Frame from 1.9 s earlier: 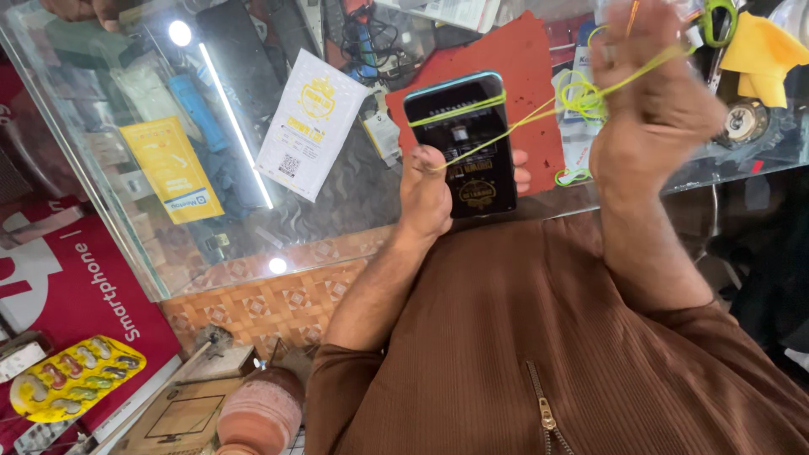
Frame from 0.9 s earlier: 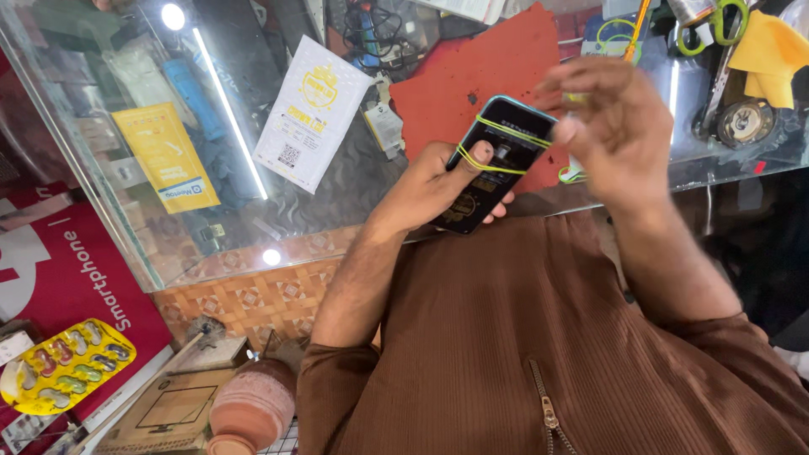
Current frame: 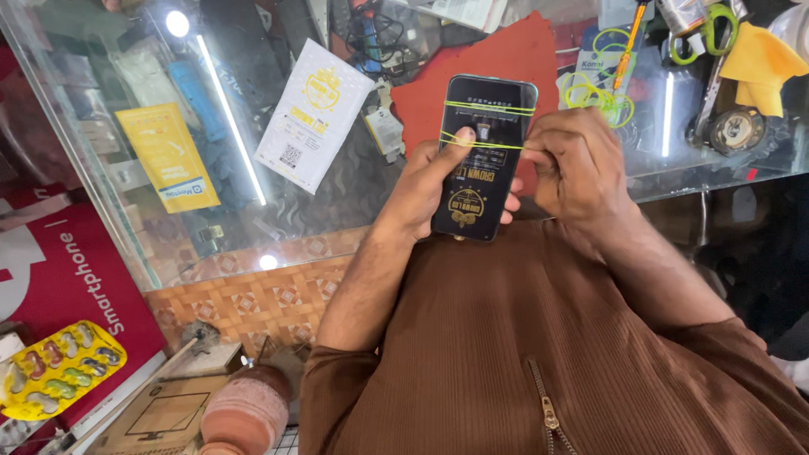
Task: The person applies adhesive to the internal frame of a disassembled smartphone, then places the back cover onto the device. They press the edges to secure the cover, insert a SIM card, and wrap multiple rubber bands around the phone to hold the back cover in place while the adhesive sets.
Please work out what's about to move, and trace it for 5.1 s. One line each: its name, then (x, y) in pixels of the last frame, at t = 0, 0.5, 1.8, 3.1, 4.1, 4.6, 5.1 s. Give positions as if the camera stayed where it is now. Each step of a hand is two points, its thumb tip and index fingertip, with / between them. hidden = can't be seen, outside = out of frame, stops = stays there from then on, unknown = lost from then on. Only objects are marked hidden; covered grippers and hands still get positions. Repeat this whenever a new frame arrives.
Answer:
black smartphone with teal edges: (483, 158) (482, 160) (434, 128) (420, 158) (518, 185) (468, 163) (503, 182)
yellow-green rubber band: (487, 143) (484, 143) (436, 118) (400, 153) (451, 186) (477, 203) (488, 214)
yellow-green rubber band: hidden hidden hidden (554, 176) (532, 157) (570, 128) (568, 155)
left hand: (461, 133)/(505, 153) (431, 126)/(507, 144) (396, 126)/(474, 107) (428, 174)/(433, 128) (520, 194)/(519, 179) (404, 131)/(504, 144) (500, 176)/(509, 181)
right hand: (520, 144)/(536, 143) (527, 143)/(543, 139) (587, 74)/(587, 78) (511, 225)/(535, 149) (546, 192)/(541, 161) outside/(806, 113) (538, 219)/(550, 99)

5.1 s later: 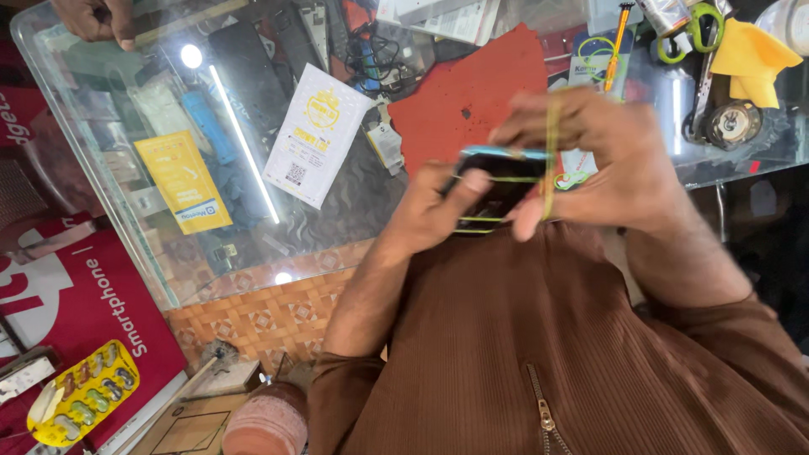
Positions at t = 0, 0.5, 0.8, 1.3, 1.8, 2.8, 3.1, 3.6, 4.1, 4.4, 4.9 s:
black smartphone with teal edges: (493, 187) (486, 182) (477, 182) (474, 178) (462, 175) (476, 149) (471, 145) (464, 151) (443, 146) (438, 150) (412, 155)
yellow-green rubber band: (480, 219) (471, 219) (466, 217) (462, 212) (455, 208) (475, 181) (474, 177) (467, 182) (445, 176) (436, 181) (414, 187)
yellow-green rubber band: (550, 158) (483, 169) (486, 145) (482, 141) (473, 140) (477, 112) (468, 106) (462, 111) (441, 108) (439, 112) (402, 117)
yellow rubber band: hidden hidden hidden hidden hidden (533, 103) (525, 122) (516, 116) (489, 131) (483, 173) (488, 184)
yellow-green rubber band: hidden hidden hidden hidden hidden hidden hidden hidden (552, 97) (543, 114) (522, 154)
left hand: (488, 182)/(500, 186) (475, 162)/(499, 187) (456, 153)/(503, 166) (424, 133)/(498, 152) (421, 130)/(487, 151) (433, 124)/(505, 123) (427, 124)/(504, 119) (423, 135)/(499, 121) (416, 124)/(471, 120) (415, 129)/(467, 131) (354, 136)/(450, 146)
right hand: (522, 220)/(525, 106) (511, 172)/(521, 134) (522, 135)/(542, 134) (524, 145)/(538, 137) (513, 146)/(522, 141) (544, 109)/(552, 112) (538, 117)/(545, 121) (528, 123)/(536, 127) (565, 94)/(570, 102) (557, 110)/(559, 116) (707, 131)/(664, 155)

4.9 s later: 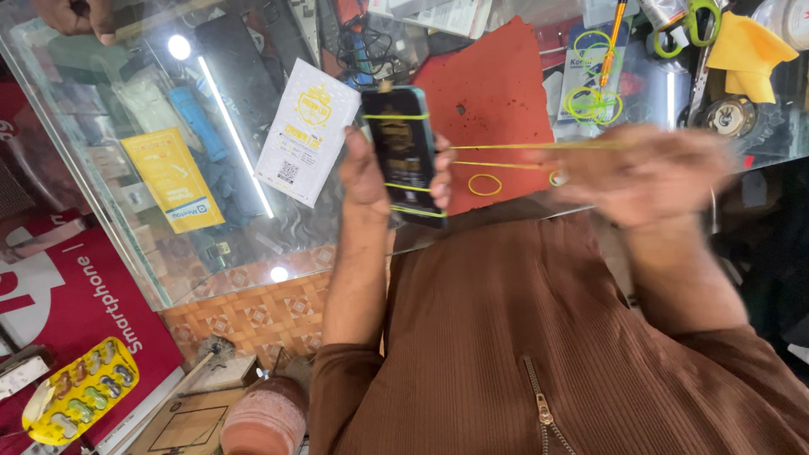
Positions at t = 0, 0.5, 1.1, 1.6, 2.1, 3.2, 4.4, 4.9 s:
black smartphone with teal edges: (406, 155) (463, 173) (506, 180) (472, 165) (462, 173) (478, 157) (502, 198) (492, 168)
yellow-green rubber band: (408, 188) (463, 207) (467, 203) (471, 199) (464, 206) (470, 197) (474, 232) (484, 204)
yellow-green rubber band: (396, 116) (462, 138) (467, 130) (472, 123) (457, 126) (482, 130) (524, 177) (497, 131)
yellow-green rubber band: (518, 154) (575, 155) (531, 151) (637, 107) (587, 133) (503, 145) (502, 194) (489, 153)
left hand: (347, 137)/(445, 146) (377, 146)/(476, 144) (460, 182)/(496, 181) (442, 151)/(496, 149) (438, 154)/(483, 154) (444, 149)/(497, 150) (501, 189)/(496, 208) (480, 150)/(499, 171)
right hand: (706, 131)/(661, 156) (533, 181)/(557, 120) (530, 180)/(514, 165) (636, 166)/(613, 79) (574, 186)/(561, 118) (563, 145)/(574, 150) (511, 205)/(508, 166) (514, 151)/(522, 146)

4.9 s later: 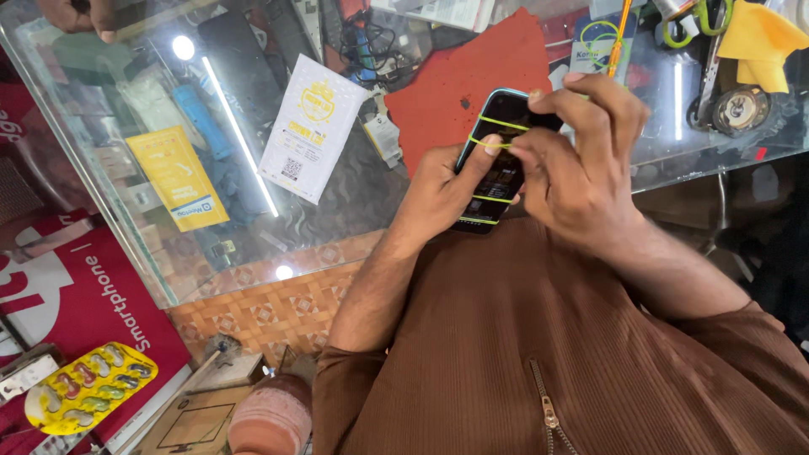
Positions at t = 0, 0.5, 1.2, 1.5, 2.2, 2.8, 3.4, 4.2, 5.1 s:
black smartphone with teal edges: (498, 162) (487, 160) (481, 169) (480, 187) (485, 192) (412, 138) (460, 145) (402, 163) (372, 168)
yellow-green rubber band: (490, 198) (475, 198) (467, 205) (466, 218) (467, 224) (429, 168) (465, 176) (411, 190) (383, 194)
yellow-green rubber band: (503, 124) (494, 115) (494, 136) (495, 166) (502, 167) (394, 101) (453, 117) (395, 138) (350, 141)
yellow rubber band: hidden hidden hidden hidden hidden (491, 177) (524, 101) (479, 173) (562, 148)
yellow-green rubber band: (496, 145) (492, 139) (484, 157) (485, 184) (491, 188) (406, 126) (465, 138) (404, 157) (368, 160)
left hand: (486, 143)/(505, 165) (433, 119)/(504, 140) (439, 132)/(510, 146) (442, 138)/(505, 155) (452, 147)/(510, 162) (355, 126)/(449, 104) (420, 154)/(485, 118) (380, 172)/(422, 127) (362, 178)/(433, 157)
right hand: (521, 143)/(529, 138) (534, 134)/(548, 130) (534, 144)/(541, 107) (532, 171)/(537, 143) (538, 171)/(545, 150) (615, 72)/(615, 57) (542, 92)/(542, 98) (494, 167)/(498, 162) outside

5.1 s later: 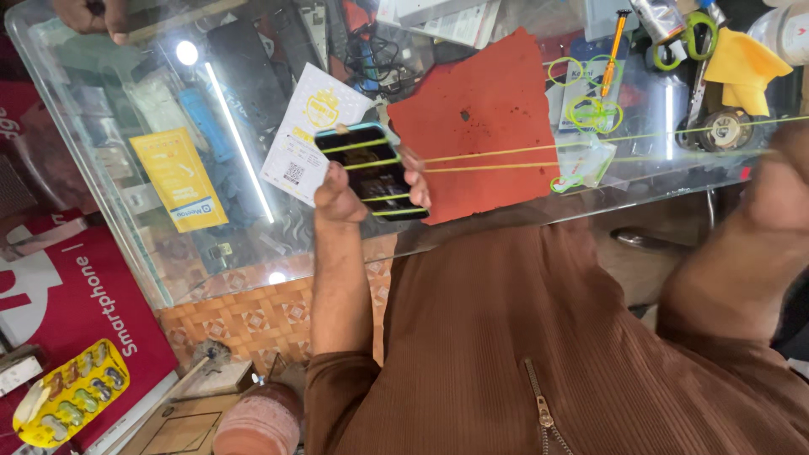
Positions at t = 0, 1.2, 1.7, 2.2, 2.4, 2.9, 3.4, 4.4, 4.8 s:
black smartphone with teal edges: (375, 172) (450, 149) (417, 148) (433, 155) (462, 170) (393, 170) (491, 200) (458, 142) (510, 162)
yellow-green rubber band: (384, 197) hidden (427, 180) (440, 187) (460, 203) hidden hidden hidden hidden
yellow-green rubber band: (355, 145) (438, 131) (394, 101) (420, 113) (465, 130) (390, 135) hidden hidden hidden
yellow rubber band: (556, 154) (470, 141) (424, 146) (442, 154) (469, 171) hidden hidden hidden hidden
yellow-green rubber band: (372, 164) (457, 150) (401, 128) (425, 138) (460, 154) hidden hidden hidden hidden
green rubber band: hidden hidden hidden (588, 108) (553, 114) (548, 144) (527, 181) (543, 141) (525, 156)
left hand: (366, 181)/(433, 163) (458, 144)/(441, 120) (420, 124)/(423, 121) (445, 139)/(441, 127) (475, 164)/(479, 133) (428, 179)/(439, 147) (481, 233)/(492, 188) (481, 132)/(458, 107) (517, 171)/(495, 140)
right hand: outside/(801, 142) (494, 181)/(501, 163) (613, 87)/(614, 79) (604, 83)/(609, 85) (569, 105)/(570, 108) outside/(794, 135) (512, 214)/(521, 157) (509, 192)/(524, 115) (494, 217)/(502, 132)

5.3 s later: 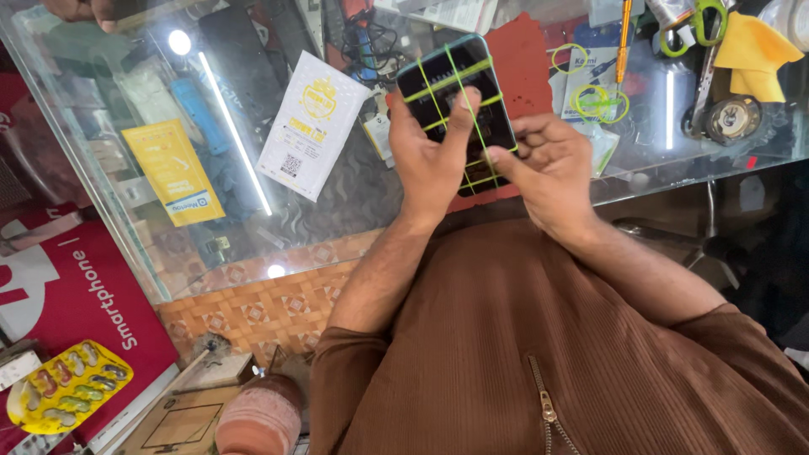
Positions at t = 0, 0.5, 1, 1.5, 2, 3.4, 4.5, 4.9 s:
black smartphone with teal edges: (460, 116) (449, 108) (446, 124) (442, 115) (438, 121) (399, 98) (475, 171) (477, 173)
yellow-green rubber band: hidden (438, 99) (440, 118) (439, 108) hidden (377, 87) hidden hidden
yellow-green rubber band: hidden (486, 172) (479, 196) (481, 181) hidden (451, 140) hidden hidden
yellow rubber band: (439, 111) (430, 122) (427, 139) (436, 125) (429, 135) (390, 111) (461, 182) hidden
yellow-green rubber band: hidden (473, 151) (469, 175) (468, 160) hidden (428, 124) hidden hidden
green rubber band: (470, 107) (454, 101) (445, 130) (447, 127) (445, 133) (400, 100) (479, 187) hidden
yellow-green rubber band: hidden hidden hidden hidden hidden (478, 139) (497, 168) (496, 176)
left hand: (462, 102)/(443, 83) (387, 84)/(425, 39) (348, 87)/(402, 59) (348, 82)/(388, 59) (440, 81)/(433, 62) (343, 52)/(355, 37) (478, 145)/(481, 128) (486, 146)/(482, 130)
right hand: (497, 151)/(506, 126) (505, 173)/(501, 125) (497, 212)/(507, 152) (487, 200)/(496, 143) (572, 81)/(576, 70) (501, 150)/(516, 146) (504, 130)/(518, 117) (507, 131)/(534, 120)

